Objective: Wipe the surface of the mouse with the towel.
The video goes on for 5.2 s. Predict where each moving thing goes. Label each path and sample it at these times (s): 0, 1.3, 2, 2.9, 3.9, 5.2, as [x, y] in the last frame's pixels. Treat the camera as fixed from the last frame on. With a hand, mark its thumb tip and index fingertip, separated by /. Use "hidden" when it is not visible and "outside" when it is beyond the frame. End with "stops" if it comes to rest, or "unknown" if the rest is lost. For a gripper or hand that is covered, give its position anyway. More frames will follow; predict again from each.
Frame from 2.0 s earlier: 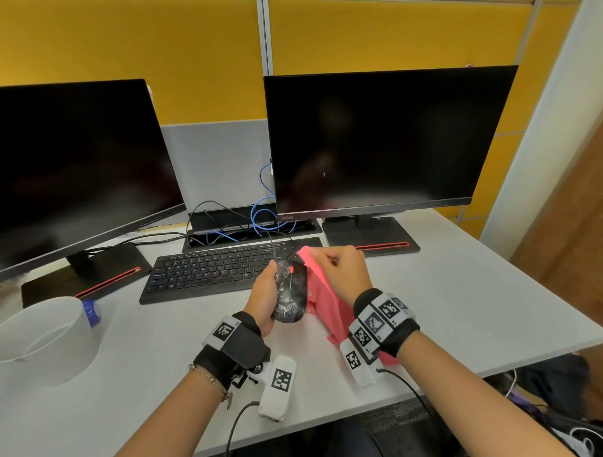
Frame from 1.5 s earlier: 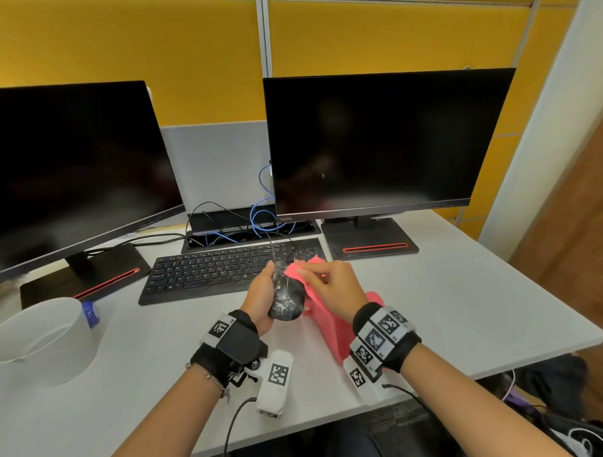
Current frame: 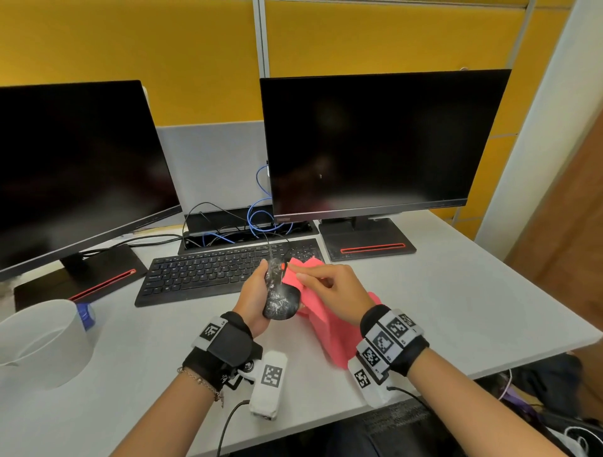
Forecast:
black wired mouse: [281, 291] [302, 294] [331, 276] [330, 292] [317, 304] [316, 308]
pink towel: [328, 318] [326, 332] [321, 307] [282, 322] [296, 326] [296, 326]
left hand: [267, 260]/[294, 267] [278, 267]/[303, 274] [301, 280]/[309, 287] [256, 275]/[272, 277] [304, 283]/[306, 291] [298, 295]/[300, 289]
right hand: [300, 274]/[290, 263] [303, 267]/[290, 279] [327, 261]/[315, 264] [336, 279]/[322, 284] [317, 290]/[307, 289] [310, 293]/[304, 290]

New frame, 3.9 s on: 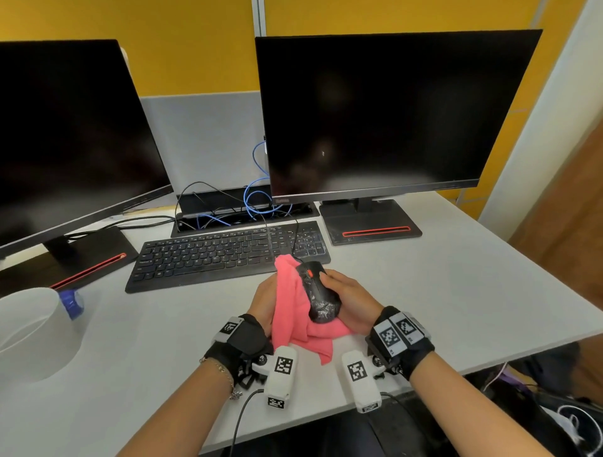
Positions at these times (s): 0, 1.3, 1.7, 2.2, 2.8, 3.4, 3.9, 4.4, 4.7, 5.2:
left hand: [305, 269]/[306, 277] [298, 282]/[300, 275] [296, 285]/[301, 285] [292, 280]/[299, 282] [293, 286]/[299, 281] [294, 283]/[302, 284] [302, 284]/[303, 287] [300, 291]/[305, 285] stops
right hand: [318, 277]/[307, 275] [311, 280]/[305, 277] [312, 280]/[307, 279] [309, 282]/[305, 281] [306, 283]/[302, 283] [309, 283]/[306, 285] [315, 282]/[312, 283] [318, 279]/[320, 288] stops

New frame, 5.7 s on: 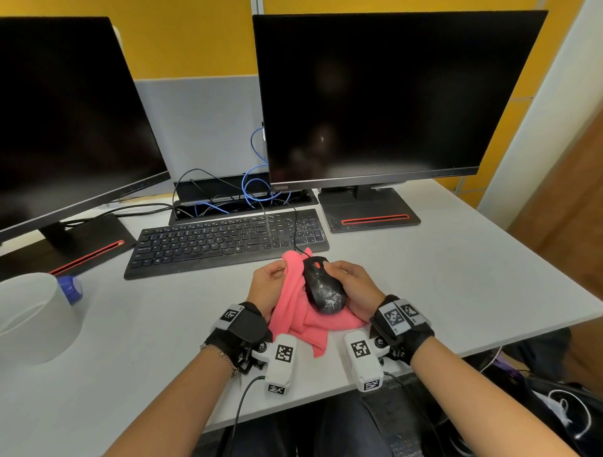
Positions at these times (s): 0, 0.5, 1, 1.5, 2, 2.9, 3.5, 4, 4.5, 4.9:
left hand: [298, 272]/[301, 267] [299, 273]/[299, 260] [305, 282]/[297, 273] [307, 287]/[302, 270] [299, 272]/[301, 264] [302, 277]/[304, 265] stops

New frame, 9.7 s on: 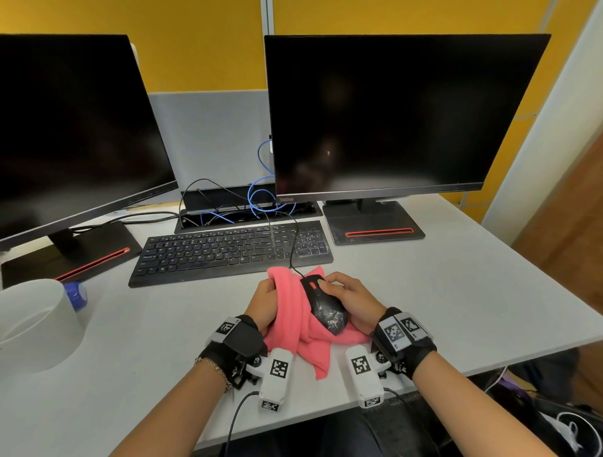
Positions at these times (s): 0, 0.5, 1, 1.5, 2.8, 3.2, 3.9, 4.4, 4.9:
black wired mouse: [324, 304] [329, 308] [328, 307] [325, 304] [324, 304] [324, 282] [294, 261] [274, 249] [282, 263]
pink towel: [298, 321] [302, 323] [300, 322] [298, 321] [297, 322] [295, 318] [303, 310] [305, 298] [357, 284]
left hand: [294, 290]/[301, 287] [312, 293]/[307, 285] [311, 287]/[307, 284] [296, 288]/[301, 288] [287, 289]/[275, 271] [279, 266]/[302, 272] [273, 242]/[313, 252] [253, 233]/[293, 236] [258, 245]/[293, 252]
right hand: [318, 282]/[321, 287] [317, 283]/[320, 288] [316, 283]/[319, 288] [318, 283]/[321, 287] [323, 281]/[324, 288] [332, 262]/[326, 269] [309, 247]/[321, 226] [307, 273]/[325, 296] [379, 229]/[373, 260]

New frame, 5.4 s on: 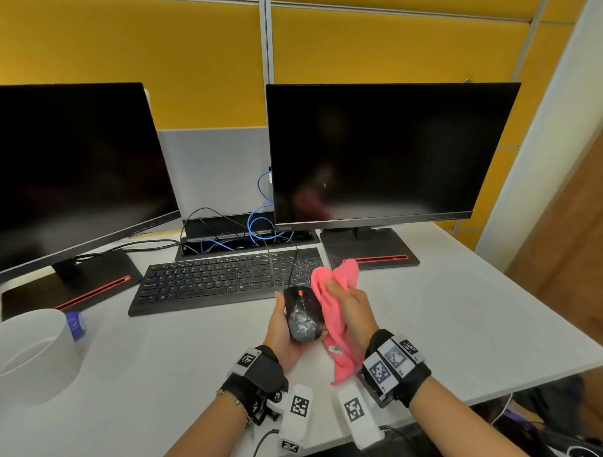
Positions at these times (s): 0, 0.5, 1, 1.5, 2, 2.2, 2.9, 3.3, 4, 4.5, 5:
black wired mouse: [303, 313] [302, 314] [305, 318] [303, 318] [308, 324] [304, 322] [307, 325] [308, 324] [296, 290] [293, 297] [296, 295]
pink towel: [335, 311] [332, 314] [331, 315] [332, 319] [332, 320] [331, 318] [332, 321] [333, 321] [328, 320] [321, 325] [317, 323]
left hand: [282, 291]/[318, 301] [278, 292]/[315, 300] [285, 291]/[317, 299] [288, 294]/[319, 302] [292, 296]/[319, 302] [290, 296]/[319, 300] [294, 295]/[321, 303] [294, 297]/[321, 304] [287, 255]/[308, 274] [287, 266]/[303, 282] [292, 260]/[301, 278]
right hand: [326, 278]/[313, 291] [338, 294]/[314, 294] [312, 301]/[308, 294] [312, 299]/[307, 300] [315, 297]/[301, 297] [312, 307]/[300, 302] [312, 302]/[305, 305] [314, 297]/[304, 303] [325, 285]/[306, 296] [328, 285]/[323, 285] [327, 287]/[308, 283]

